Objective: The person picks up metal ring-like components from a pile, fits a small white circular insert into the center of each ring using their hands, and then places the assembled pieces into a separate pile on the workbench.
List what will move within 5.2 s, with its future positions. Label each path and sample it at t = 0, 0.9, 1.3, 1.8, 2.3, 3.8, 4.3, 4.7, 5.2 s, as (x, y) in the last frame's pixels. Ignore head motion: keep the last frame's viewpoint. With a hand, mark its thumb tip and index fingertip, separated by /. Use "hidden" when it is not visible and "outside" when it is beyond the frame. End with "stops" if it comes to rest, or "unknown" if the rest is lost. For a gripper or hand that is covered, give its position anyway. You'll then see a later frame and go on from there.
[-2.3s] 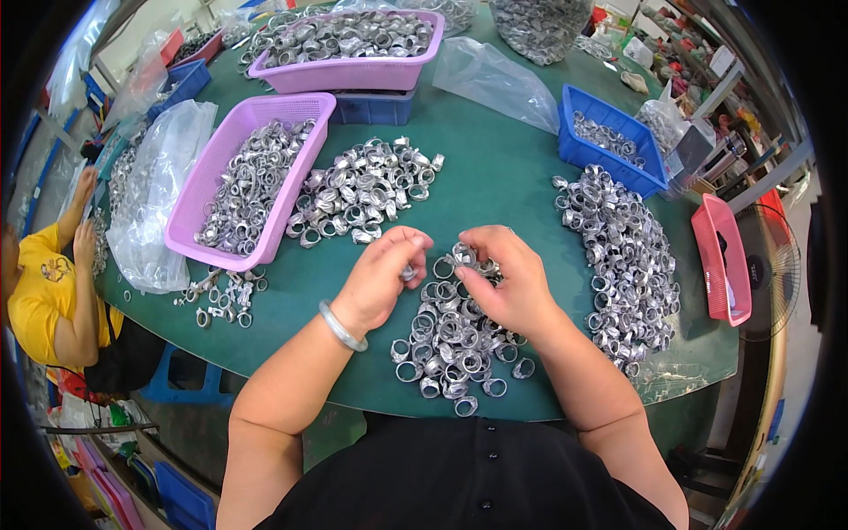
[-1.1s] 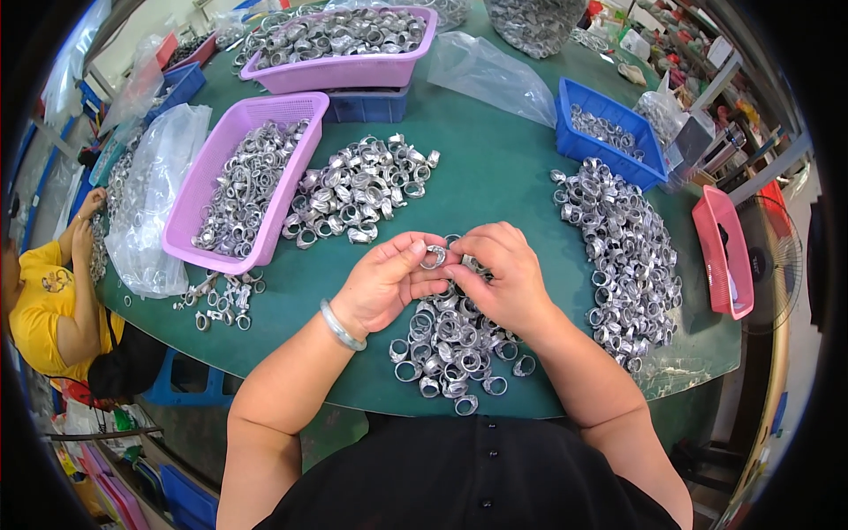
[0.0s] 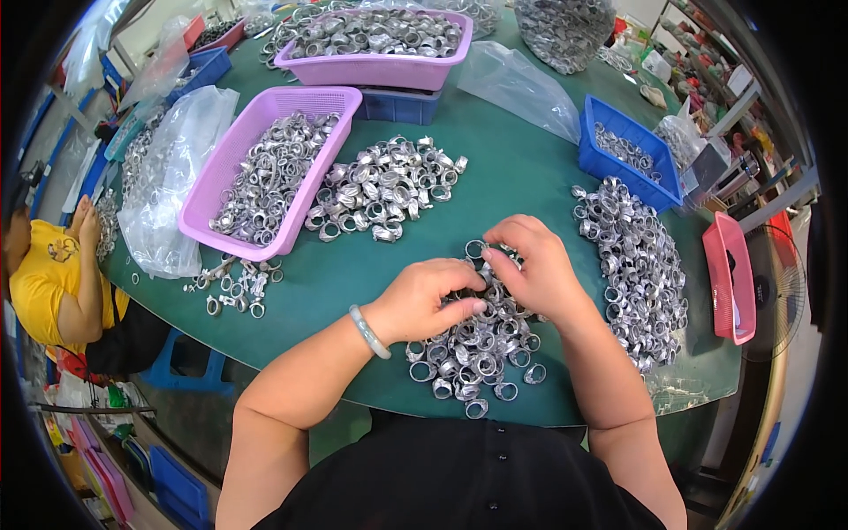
silver metal ring: hidden hidden (434, 228) (441, 242) (445, 247) (443, 233) stops
silver metal ring: hidden hidden (462, 231) (467, 243) (469, 249) hidden (473, 239) stops
left hand: (475, 307)/(477, 289) (401, 222)/(386, 197) (436, 241)/(440, 216) (431, 244)/(444, 234) (433, 247)/(453, 237) (433, 240)/(440, 229) (432, 242)/(440, 228) (428, 234)/(448, 218) (428, 232)/(449, 224)
right hand: (492, 251)/(493, 240) (422, 211)/(422, 202) (461, 244)/(456, 217) (463, 252)/(459, 234) (461, 256)/(461, 238) (480, 245)/(471, 234) stops

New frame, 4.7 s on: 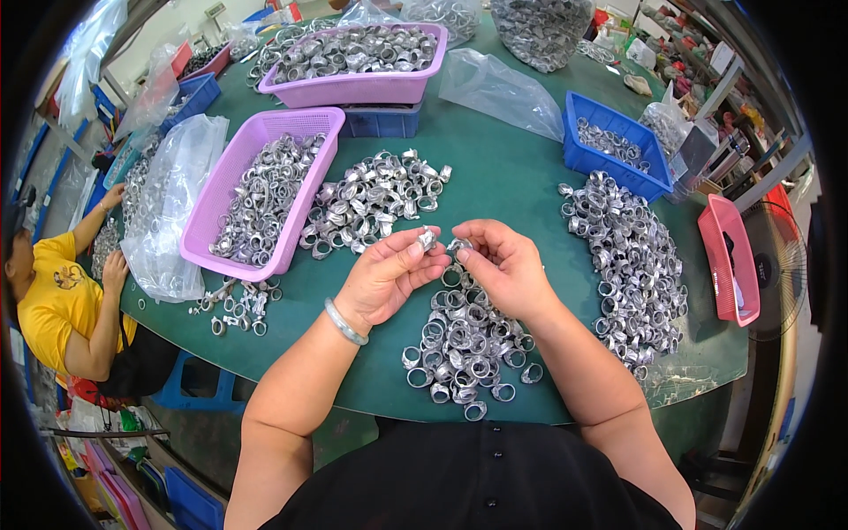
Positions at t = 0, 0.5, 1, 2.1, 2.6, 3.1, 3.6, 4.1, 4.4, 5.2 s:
silver metal ring: (427, 240) (425, 240) (427, 242) hidden (426, 248) (426, 252) (433, 257) (495, 285) (549, 332) (586, 355)
silver metal ring: (458, 248) (458, 248) (456, 252) (449, 258) (449, 253) (452, 251) (456, 258) (521, 295) (585, 334) (593, 342)
right hand: (462, 255)/(457, 237) (461, 253)/(457, 235) (463, 250)/(455, 236) (459, 267)/(452, 235) (455, 269)/(450, 237) (456, 266)/(453, 230) (463, 261)/(455, 240) (524, 289)/(525, 276) (587, 324)/(578, 313) (590, 340)/(580, 346)

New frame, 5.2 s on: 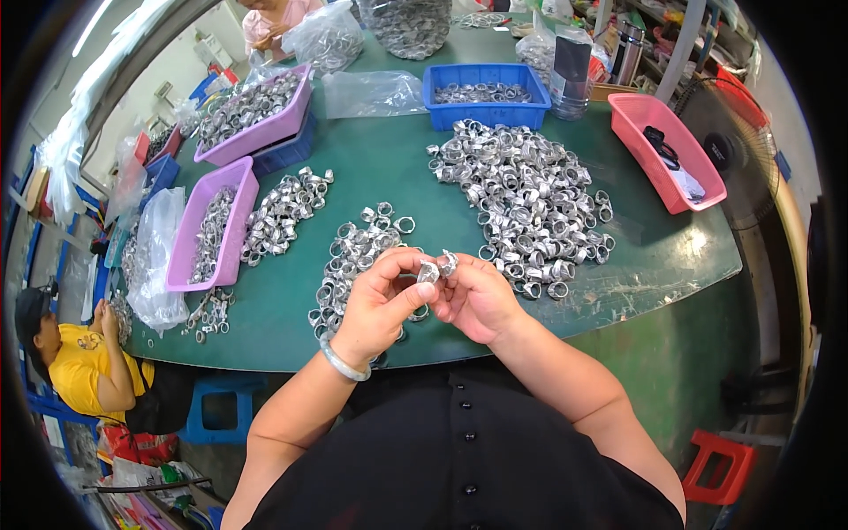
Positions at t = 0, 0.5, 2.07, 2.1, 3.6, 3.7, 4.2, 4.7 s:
silver metal ring: (428, 273) (416, 268) (393, 270) (392, 270) (290, 253) (287, 254) (295, 266) (304, 282)
silver metal ring: (448, 264) (436, 261) (412, 269) (412, 268) hidden hidden hidden hidden
left hand: (429, 287)/(432, 265) (417, 279)/(420, 263) (384, 275)/(402, 264) (383, 275)/(399, 262) (292, 260)/(286, 250) (291, 259)/(286, 253) (286, 259)/(293, 256) (304, 266)/(307, 266)
right hand: (445, 262)/(432, 270) (433, 260)/(413, 275) (414, 269)/(397, 289) (413, 268)/(396, 287) (382, 254)/(374, 242) (382, 253)/(375, 242) (388, 251)/(374, 241) (382, 248)/(368, 243)

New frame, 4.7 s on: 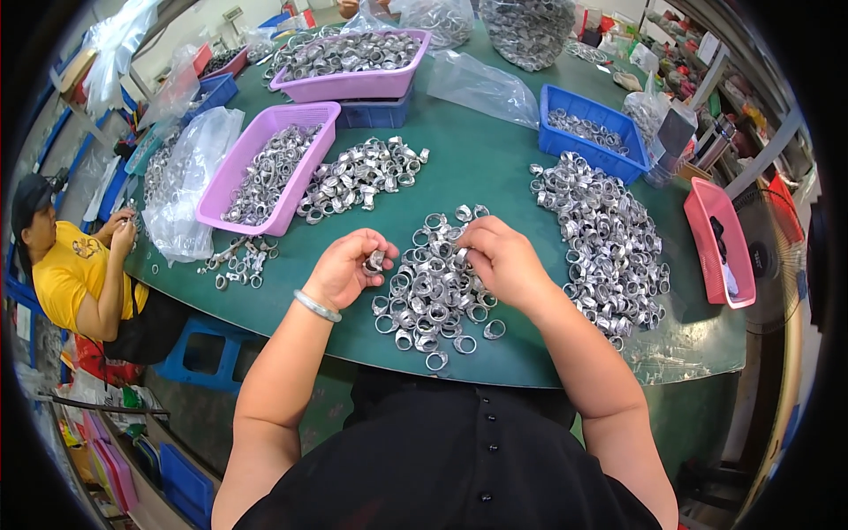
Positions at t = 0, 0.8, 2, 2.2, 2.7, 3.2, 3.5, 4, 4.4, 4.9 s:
silver metal ring: (375, 261) hidden (460, 289) (459, 284) (430, 274) (404, 266) (440, 278) (450, 289) (445, 299) (440, 310)
silver metal ring: hidden (505, 258) (502, 290) (502, 285) (480, 263) hidden hidden hidden hidden hidden
left hand: (381, 243)/(384, 245) (425, 261)/(427, 256) (453, 302)/(460, 297) (452, 284)/(458, 289) (440, 264)/(437, 262) (417, 225)/(438, 242) (420, 228)/(464, 242) (454, 286)/(472, 255) (463, 297)/(475, 278) (462, 281)/(472, 282)
right hand: (475, 253)/(463, 243) (501, 250)/(498, 241) (506, 287)/(503, 283) (505, 286)/(502, 277) (487, 265)/(482, 253) (478, 263)/(470, 252) (457, 292)/(457, 265) (484, 287)/(489, 263) (485, 295)/(490, 268) (478, 303)/(487, 276)

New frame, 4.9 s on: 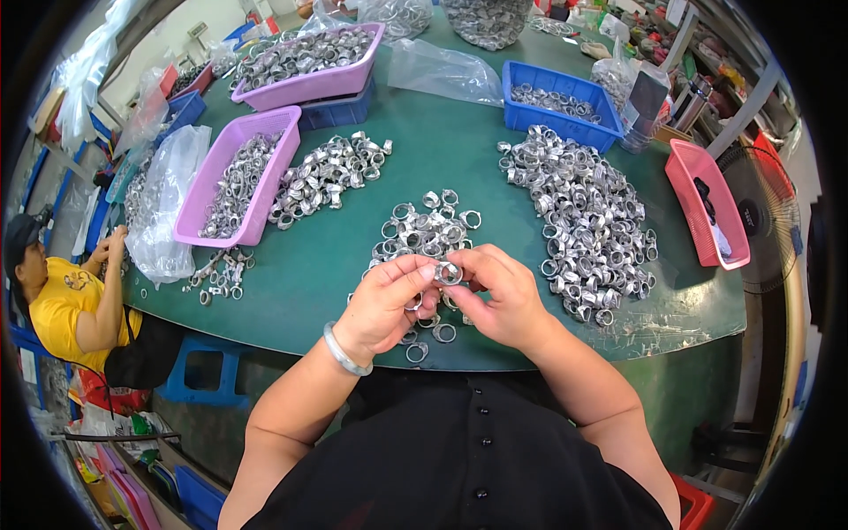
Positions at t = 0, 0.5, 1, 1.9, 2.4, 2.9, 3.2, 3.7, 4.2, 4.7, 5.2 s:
silver metal ring: (412, 301) (410, 289) (416, 291) (447, 279) (450, 281) (443, 287) (445, 288) (452, 296) (445, 287) (439, 284) (438, 285)
silver metal ring: (448, 273) (456, 275) (460, 281) (477, 270) (477, 268) (473, 275) (475, 277) (472, 278) (466, 287) (467, 288) (476, 277)
left hand: (431, 269)/(442, 270) (411, 289)/(428, 252) (433, 309)/(423, 259) (446, 307)/(444, 258) (445, 297)/(449, 258) (435, 301)/(439, 263) (437, 304)/(437, 265) (445, 310)/(450, 277) (450, 305)/(446, 268) (442, 300)/(445, 264) (428, 296)/(444, 257)
right hand: (451, 290)/(456, 261) (454, 293)/(459, 265) (458, 300)/(462, 270) (491, 280)/(477, 264) (493, 270)/(476, 263) (490, 279)/(472, 270) (490, 283)/(475, 272) (489, 281)/(476, 274) (471, 303)/(471, 275) (474, 304)/(470, 275) (497, 278)/(474, 270)

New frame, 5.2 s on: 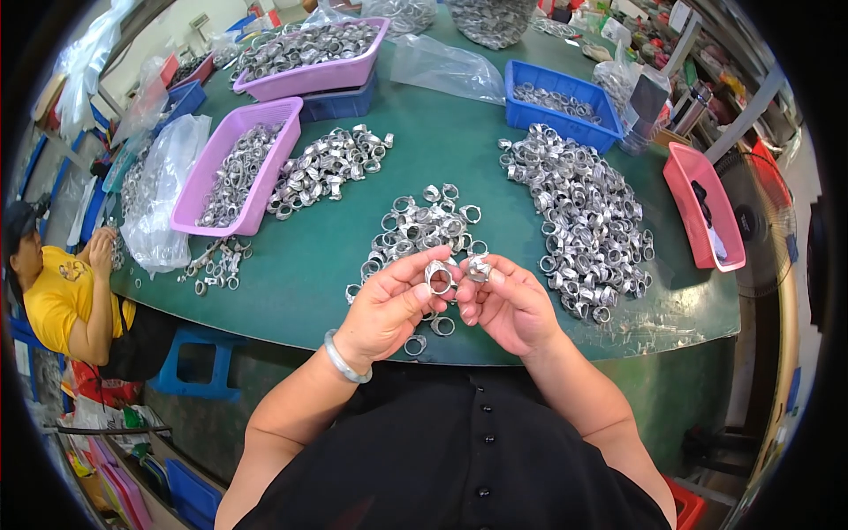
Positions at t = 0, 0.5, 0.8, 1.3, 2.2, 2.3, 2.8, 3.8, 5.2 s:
silver metal ring: (439, 277) (438, 278) (437, 277) (434, 282) (421, 278) (422, 278) hidden hidden hidden
silver metal ring: (477, 270) (479, 267) (476, 268) (456, 280) (455, 276) (455, 275) hidden hidden hidden
left hand: (428, 287)/(445, 249) (426, 288)/(444, 250) (427, 289)/(443, 249) (433, 300)/(437, 248) (422, 291)/(420, 232) (422, 292)/(420, 231) (420, 268)/(410, 245) (361, 184)/(355, 167) (374, 139)/(386, 136)
right hand: (497, 271)/(475, 262) (498, 264)/(465, 267) (494, 265)/(463, 267) (463, 295)/(459, 265) (460, 292)/(461, 263) (459, 291)/(460, 262) (452, 247)/(454, 226) outside (528, 451)/(558, 412)

